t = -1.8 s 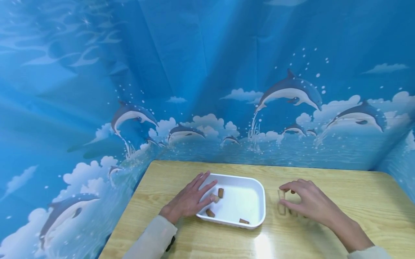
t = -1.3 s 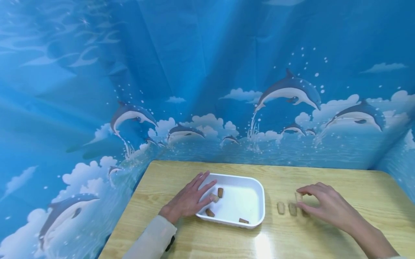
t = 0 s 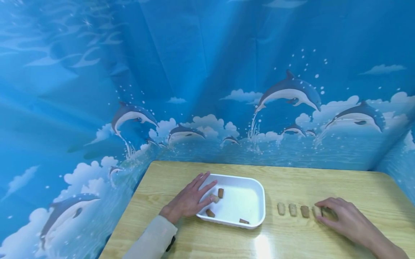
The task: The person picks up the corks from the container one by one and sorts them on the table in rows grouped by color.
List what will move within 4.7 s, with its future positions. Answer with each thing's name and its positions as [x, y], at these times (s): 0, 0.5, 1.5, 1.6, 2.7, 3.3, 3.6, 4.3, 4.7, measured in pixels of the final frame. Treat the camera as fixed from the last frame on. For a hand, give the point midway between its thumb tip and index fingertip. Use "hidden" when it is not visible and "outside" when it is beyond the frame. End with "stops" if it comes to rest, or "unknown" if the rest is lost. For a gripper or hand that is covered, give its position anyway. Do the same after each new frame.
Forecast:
brown cork: [244, 222] [244, 222] [244, 222] [244, 222] [244, 222] [244, 222] [244, 222] [240, 212] [238, 206]
right hand: [316, 214] [314, 214] [312, 211] [312, 208] [265, 193] [247, 203] [240, 208] [236, 218] [234, 210]

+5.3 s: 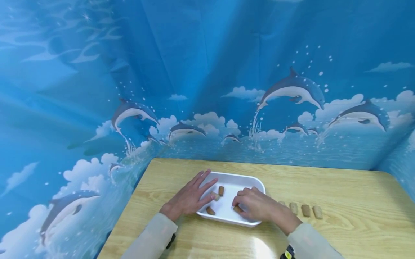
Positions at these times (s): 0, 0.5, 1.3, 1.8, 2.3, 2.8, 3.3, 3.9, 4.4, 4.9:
brown cork: [238, 209] [237, 205] [256, 197] [272, 201] [285, 216] [285, 224] [285, 226] stops
right hand: [236, 210] [235, 205] [255, 199] [271, 204] [283, 218] [283, 226] [281, 230] [282, 229] [279, 216] [265, 207]

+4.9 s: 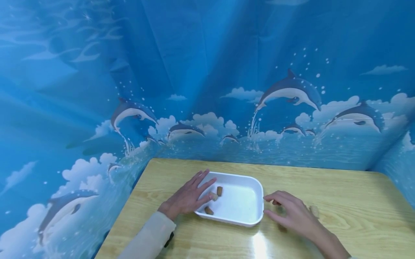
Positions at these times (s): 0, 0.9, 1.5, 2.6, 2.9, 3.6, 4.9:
brown cork: [219, 191] [219, 191] [219, 191] [220, 190] [221, 190] [227, 189] [271, 194]
left hand: [213, 187] [210, 179] [210, 179] unknown
right hand: [263, 207] [234, 194] [223, 188] [219, 193] [220, 192] [226, 190] [271, 195]

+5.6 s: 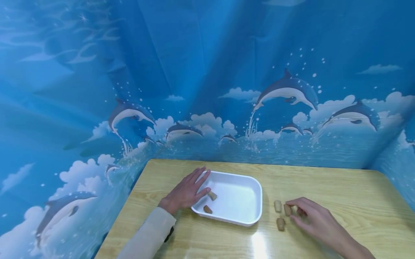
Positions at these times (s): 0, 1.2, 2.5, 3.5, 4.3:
brown cork: [287, 209] [292, 225] stops
right hand: [288, 211] [292, 227] [286, 217] [239, 200] [212, 204]

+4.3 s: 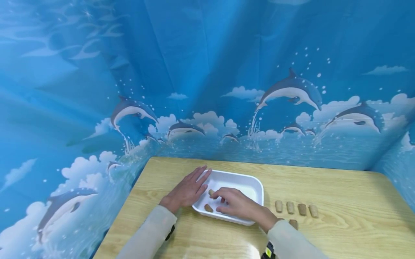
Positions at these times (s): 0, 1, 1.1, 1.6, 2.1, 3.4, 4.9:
brown cork: [209, 208] [209, 209] [208, 209] [216, 206] [226, 205] [271, 209] [305, 226]
right hand: [213, 203] [206, 209] [207, 209] [215, 206] [226, 206] [270, 210] [306, 228]

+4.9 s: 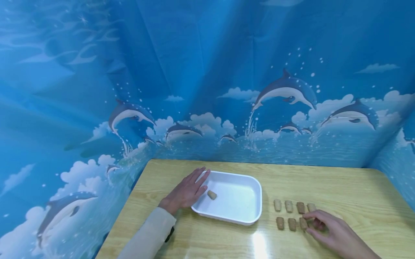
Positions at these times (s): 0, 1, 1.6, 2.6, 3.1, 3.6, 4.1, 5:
right hand: [304, 226] [305, 227] [305, 227] [304, 215] [285, 200] [261, 193] [241, 187] [215, 190]

